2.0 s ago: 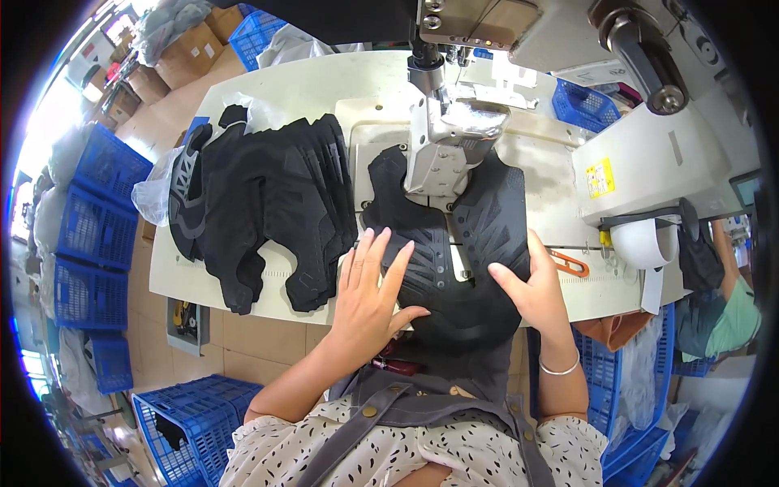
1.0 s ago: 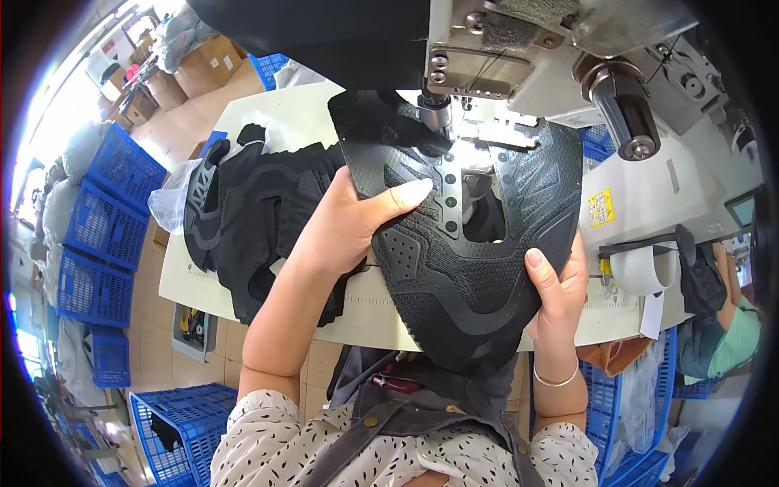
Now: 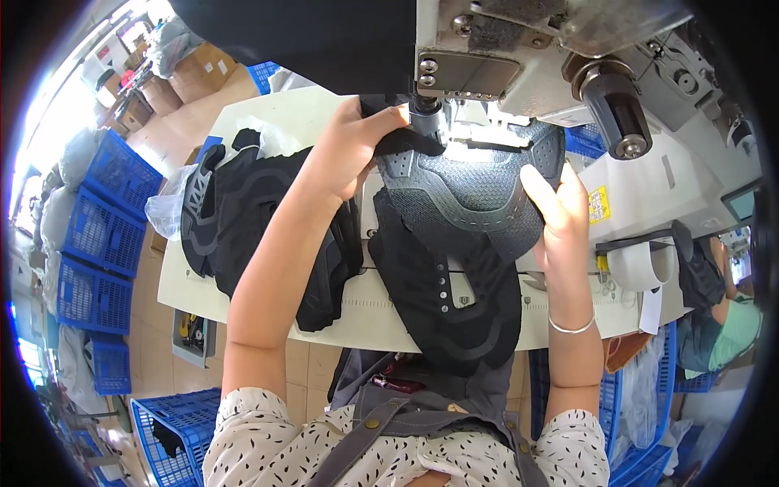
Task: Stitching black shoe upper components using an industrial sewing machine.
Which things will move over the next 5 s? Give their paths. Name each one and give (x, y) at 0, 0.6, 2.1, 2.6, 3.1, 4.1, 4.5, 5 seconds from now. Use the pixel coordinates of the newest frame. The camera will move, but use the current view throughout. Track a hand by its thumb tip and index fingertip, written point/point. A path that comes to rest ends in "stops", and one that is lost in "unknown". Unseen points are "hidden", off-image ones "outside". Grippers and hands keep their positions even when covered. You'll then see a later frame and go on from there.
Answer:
black shoe upper: (472, 177) (466, 175) (460, 179) (462, 181) (457, 182) (433, 186) (434, 161) (426, 145)
left hand: (405, 115)/(412, 109) (416, 247)/(435, 242) (428, 175)/(425, 166) (418, 166)/(424, 176) (455, 220)/(453, 258) (381, 247)/(393, 279) (385, 196)/(387, 230) (389, 163)/(395, 194)
right hand: (528, 172)/(523, 153) (515, 203)/(508, 194) (550, 176)/(545, 146) (547, 182)/(543, 151) (545, 208)/(544, 176) (546, 280)/(553, 246) (549, 225)/(550, 197) (544, 192)/(543, 168)

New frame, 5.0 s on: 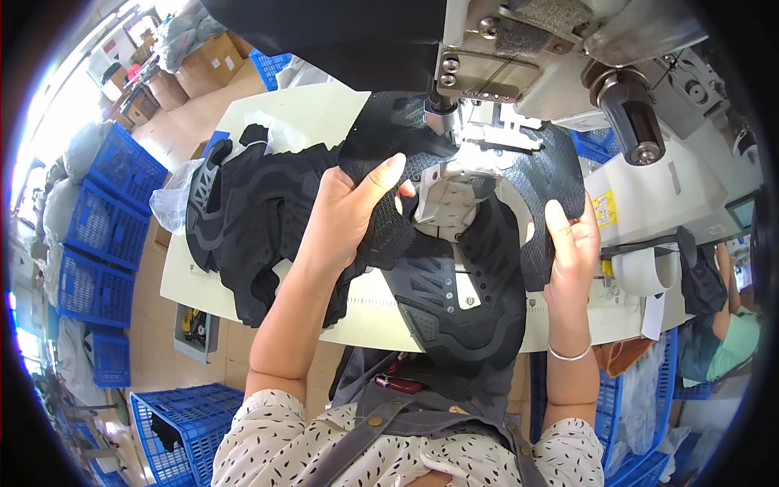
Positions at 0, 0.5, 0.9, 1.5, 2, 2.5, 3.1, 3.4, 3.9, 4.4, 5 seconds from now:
black shoe upper: (441, 146) (263, 193) (286, 207) stops
black shoe upper: (466, 317) (466, 317) (467, 320) (462, 319) (465, 306) (482, 255) (487, 237) (491, 204) (486, 175) (480, 178) (464, 196)
left hand: (400, 163)/(405, 194) (243, 238)/(243, 233) (336, 284)/(300, 238) (427, 334)/(406, 309) (421, 268)/(441, 246) (434, 226)/(447, 194) (441, 222)/(443, 199) (441, 178)/(440, 161) (430, 144)/(435, 129) (427, 215)/(431, 221) (449, 199)/(449, 196)
right hand: (554, 196)/(553, 171) (522, 199)/(527, 175) (500, 272)/(532, 234) (507, 294)/(500, 281) (529, 283)/(517, 257) (536, 254)/(531, 222) (544, 254)/(541, 223) (545, 209)/(538, 189) (528, 203)/(518, 195) (488, 234)/(475, 243) (553, 252)/(561, 227)

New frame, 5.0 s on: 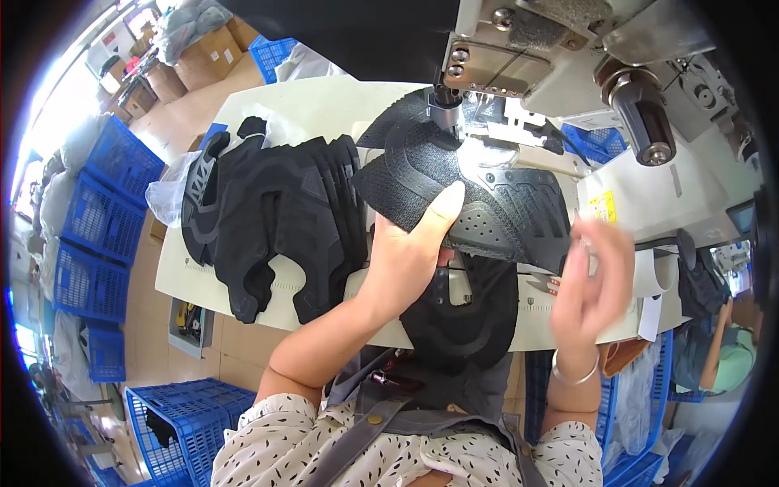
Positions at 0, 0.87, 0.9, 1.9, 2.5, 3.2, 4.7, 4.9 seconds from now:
black shoe upper: (469, 189) (477, 175) (475, 176) (462, 190) (464, 185) (453, 164) (284, 196) (283, 200)
left hand: (450, 193)/(450, 191) (446, 169)/(445, 169) (443, 167)/(444, 168) (455, 224)/(461, 234) (424, 233)/(435, 236) (396, 187)/(397, 210) (242, 251)/(209, 228) (405, 326)/(399, 284)
right hand: (553, 249)/(562, 224) (558, 180)/(553, 152) (557, 182)/(552, 154) (537, 228)/(530, 201) (561, 239)/(558, 218) (556, 215)/(554, 194) (490, 276)/(522, 239) (494, 272)/(522, 233)

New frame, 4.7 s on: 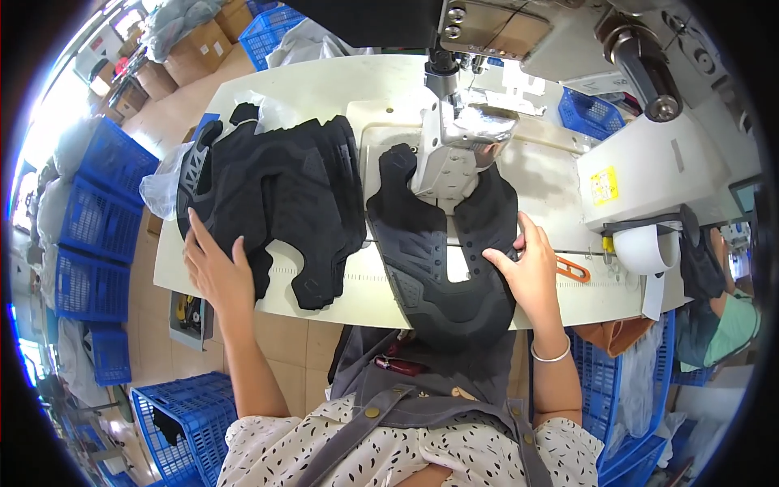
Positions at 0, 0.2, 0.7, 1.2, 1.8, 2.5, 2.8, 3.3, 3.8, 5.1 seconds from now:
black shoe upper: (458, 292) (458, 294) (474, 287) (484, 242) (495, 216) (496, 150) (495, 140) (495, 143) (484, 154) (488, 142)
left hand: (238, 237)/(203, 216) (408, 307)/(400, 263) (403, 287)/(395, 292) (421, 184)/(428, 161) (427, 164)/(426, 145) (425, 94)/(424, 80) (427, 69)/(433, 66) (420, 110)/(426, 97) (446, 160)/(450, 145) (439, 137)/(443, 137)
right hand: (493, 253)/(525, 215) (496, 249)/(524, 209) (532, 246)/(517, 224) (555, 212)/(536, 181) (551, 237)/(550, 188) (540, 174)/(538, 150) (524, 174)/(516, 157) (484, 202)/(475, 205) (443, 266)/(435, 261) (560, 146)/(555, 120)

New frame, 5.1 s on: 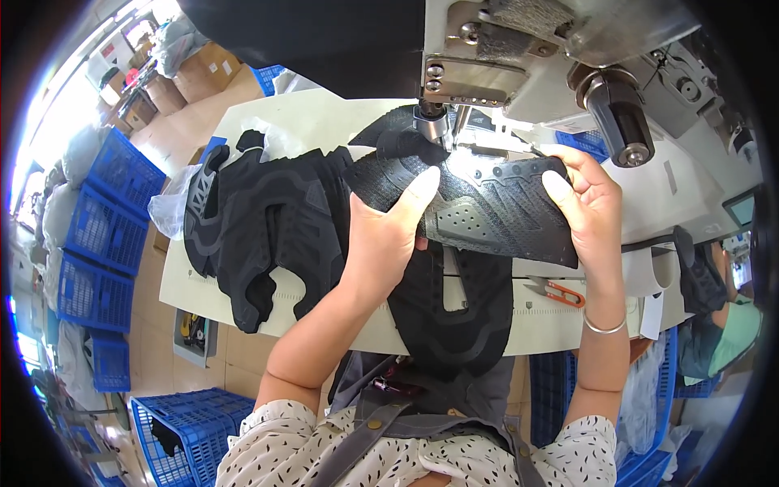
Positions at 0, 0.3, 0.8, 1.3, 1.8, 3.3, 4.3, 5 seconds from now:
black shoe upper: (469, 186) (469, 184) (467, 183) (464, 194) (464, 197) (452, 175) (432, 142) (293, 199)
left hand: (431, 175)/(436, 174) (431, 167)/(434, 165) (424, 153)/(428, 154) (472, 227)/(474, 243) (463, 253)/(460, 269) (391, 210)/(401, 219) (387, 151)/(395, 150) (249, 230)/(237, 217)
right hand: (549, 178)/(545, 152) (548, 177)/(545, 150) (546, 181)/(545, 153) (536, 227)/(538, 190) (567, 189)/(573, 159) (549, 228)/(558, 190) (551, 174)/(551, 144) (535, 189)/(534, 168)

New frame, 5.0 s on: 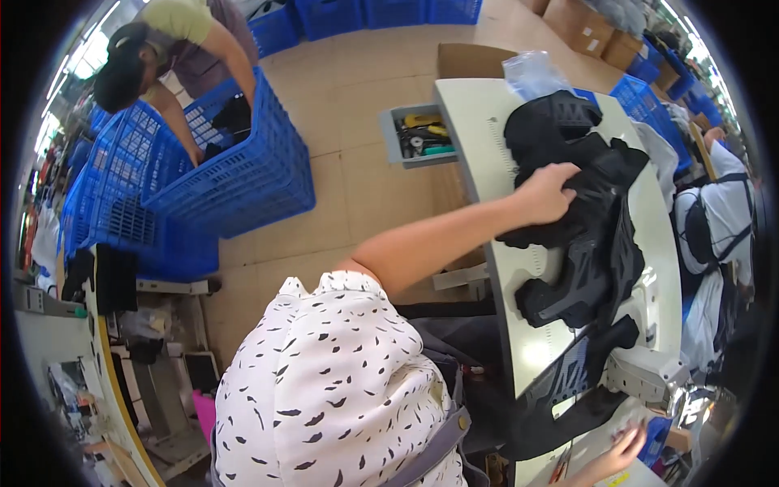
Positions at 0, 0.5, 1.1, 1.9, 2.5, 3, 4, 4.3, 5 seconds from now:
black shoe upper: (548, 420) (549, 412) (575, 427) (656, 435) (657, 437) (670, 427) (675, 412) (674, 410) (678, 416)
left hand: (571, 194)/(573, 173) (557, 328)/(560, 316) (522, 414)/(508, 404) (652, 371)/(657, 368) (649, 378)/(657, 368) (667, 364)/(671, 358) (633, 393)/(634, 380) (618, 428)/(620, 421) (660, 381)/(658, 378)
right hand: (628, 420)/(640, 412) (562, 425)/(588, 426) (591, 451)/(597, 447) (638, 447)/(651, 430) (620, 458)/(639, 447) (635, 445)/(651, 433) (641, 427)/(638, 419) (633, 421)/(626, 416) (647, 434)/(657, 425)

